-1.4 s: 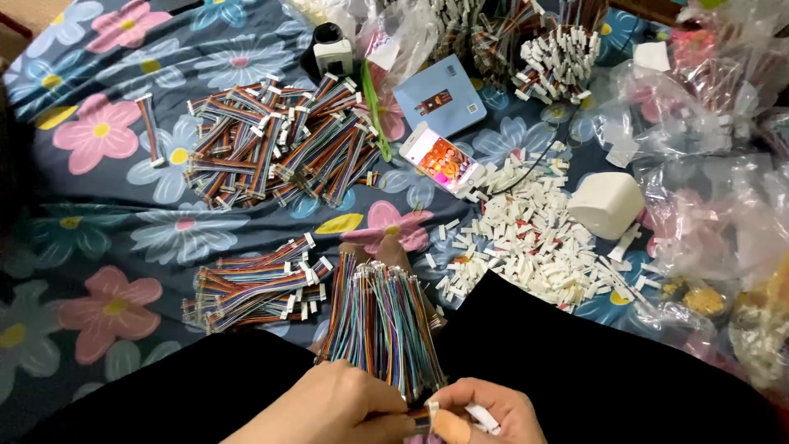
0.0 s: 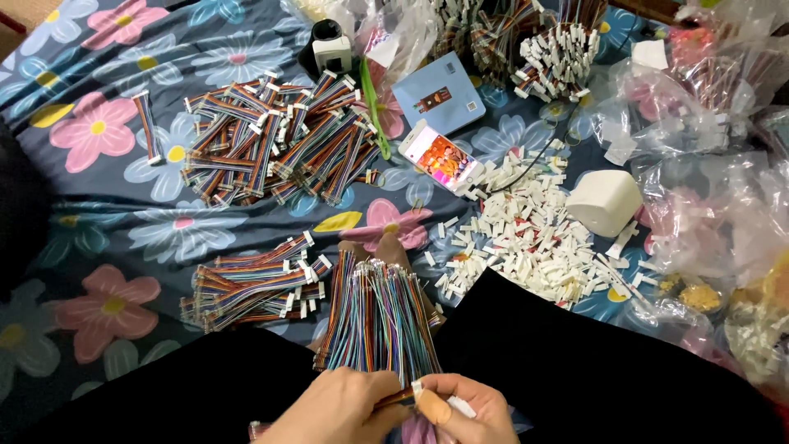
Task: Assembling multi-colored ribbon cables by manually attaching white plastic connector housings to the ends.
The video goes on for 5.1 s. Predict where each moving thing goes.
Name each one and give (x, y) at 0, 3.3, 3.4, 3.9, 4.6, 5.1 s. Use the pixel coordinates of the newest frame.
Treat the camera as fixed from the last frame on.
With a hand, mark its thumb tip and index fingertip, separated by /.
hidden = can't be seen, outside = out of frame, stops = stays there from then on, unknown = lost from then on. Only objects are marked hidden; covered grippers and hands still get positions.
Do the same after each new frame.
multi-colored ribbon cable: hidden (406, 410) (419, 405) (421, 402) (412, 399) (411, 386)
handful of white connector housings: (461, 407) hidden (492, 384) (487, 398) (479, 418) (462, 403)
left hand: (391, 414)/(389, 410) (412, 379)/(425, 377) (429, 401)/(432, 413) (423, 417)/(432, 428) (421, 414)/(426, 429) (414, 390)/(424, 409)
right hand: (427, 404)/(418, 390) (481, 384)/(445, 374) (452, 386)/(436, 385) (442, 374)/(419, 389) (453, 366)/(419, 393) (452, 346)/(418, 348)

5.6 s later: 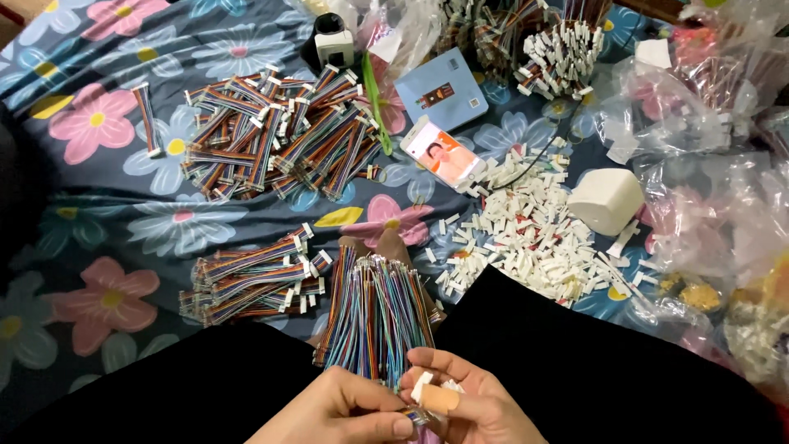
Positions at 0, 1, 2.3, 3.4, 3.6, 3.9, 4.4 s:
multi-colored ribbon cable: (417, 422) (422, 429) (398, 430) (401, 423) (398, 416) (398, 425) (391, 407)
handful of white connector housings: (451, 388) (459, 407) (475, 410) (470, 420) (474, 416) (464, 425) (464, 413)
white connector housing: (422, 385) (415, 407) (426, 419) (423, 420) (427, 412) (420, 423) (420, 404)
left hand: (405, 430)/(408, 440) (410, 436)/outside (410, 437)/outside (404, 434)/(383, 436) (403, 435)/(395, 435) (399, 434)/(379, 440) (387, 418)/(389, 416)
right hand: (436, 392)/(415, 360) (438, 421)/(418, 395) (443, 426)/(424, 416) (428, 433)/(422, 427) (439, 425)/(427, 418) (425, 433)/(423, 432) (428, 417)/(417, 403)

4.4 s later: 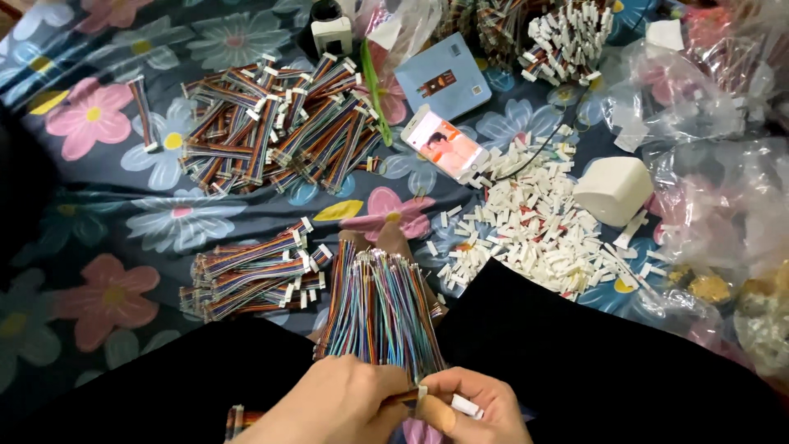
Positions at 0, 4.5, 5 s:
multi-colored ribbon cable: hidden (407, 308) (391, 317)
left hand: (388, 413)/(390, 410) (426, 371)/(439, 359) (403, 327)/(424, 325)

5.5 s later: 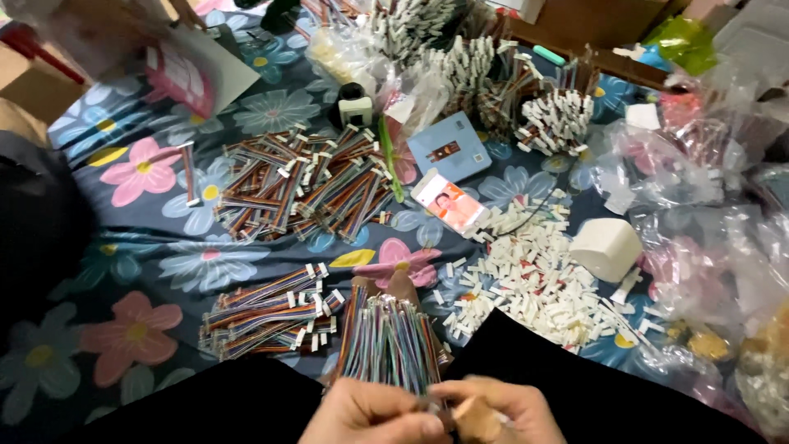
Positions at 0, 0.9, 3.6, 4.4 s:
multi-colored ribbon cable: (438, 413) (431, 413) outside outside
left hand: (429, 426)/(436, 438) (423, 417)/(435, 422) outside outside
right hand: (463, 419)/(435, 398) (452, 406)/(426, 395) (450, 443)/(433, 438) (450, 443)/(429, 440)

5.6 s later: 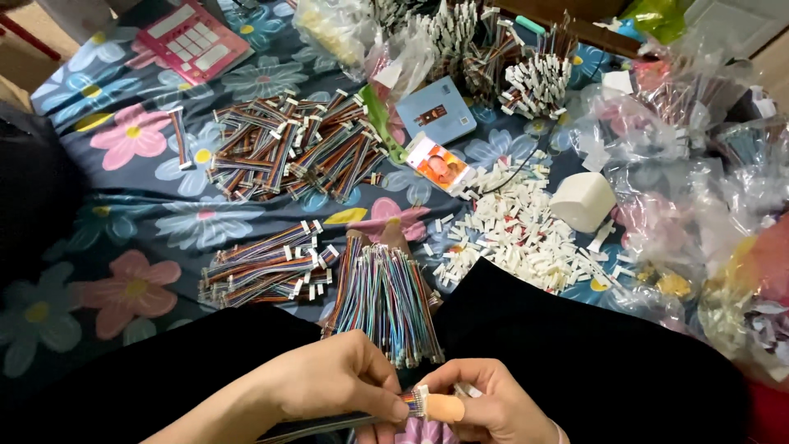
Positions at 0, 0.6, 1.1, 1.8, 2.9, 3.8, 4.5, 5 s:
multi-colored ribbon cable: (351, 419) (359, 411) (395, 395) (395, 395) (341, 378) (265, 265) stops
multi-colored ribbon cable: hidden hidden hidden hidden hidden hidden (392, 376) (377, 351)
handful of white connector housings: (467, 391) (463, 387) (456, 391) (456, 401) (457, 387) (420, 400) (435, 412) (447, 421)
white connector housing: (420, 401) (417, 398) (413, 389) (418, 395) (420, 368) (299, 288) stops
left hand: (400, 415)/(392, 427) (398, 411)/(388, 423) (396, 411)/(387, 419) (394, 409)/(380, 419) (397, 384)/(382, 387) (345, 377)/(333, 384) (397, 405)/(420, 391) (377, 334)/(394, 335)
right hand: (439, 399)/(425, 395) (433, 401)/(421, 397) (424, 405)/(417, 401) (421, 413)/(417, 406) (429, 383)/(420, 374) (389, 392)/(380, 407) (409, 412)/(407, 420) (412, 423)/(422, 433)

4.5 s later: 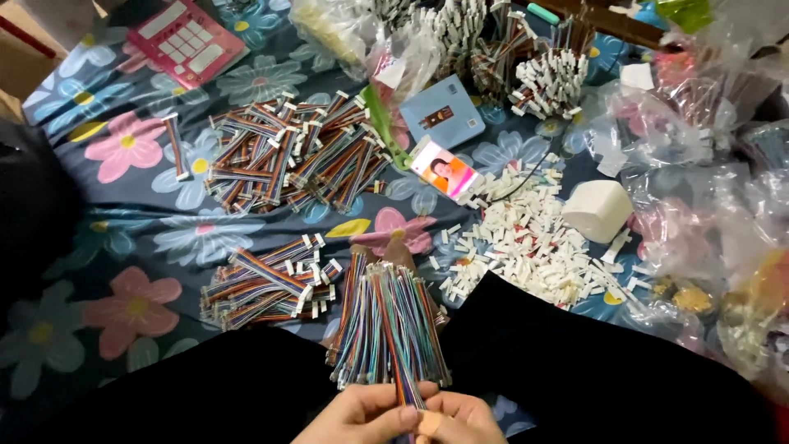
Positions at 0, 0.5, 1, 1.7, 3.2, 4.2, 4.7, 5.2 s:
multi-colored ribbon cable: (404, 380) (389, 357) (402, 400) (425, 409) (416, 425) (405, 429) stops
handful of white connector housings: (449, 417) (461, 427) hidden hidden hidden hidden hidden hidden
left hand: (409, 415)/(433, 398) (388, 343)/(406, 342) (410, 356)/(429, 362) (439, 400)/(445, 413) (413, 430)/(423, 438) (415, 430)/outside (419, 432)/outside (413, 434)/(401, 441)
right hand: (422, 415)/(420, 423) (425, 429)/(436, 438) (455, 431)/(441, 435) (466, 378)/(437, 380) (446, 422)/(432, 403) (458, 422)/(431, 413) (461, 424)/(431, 410) (448, 425)/(432, 412)

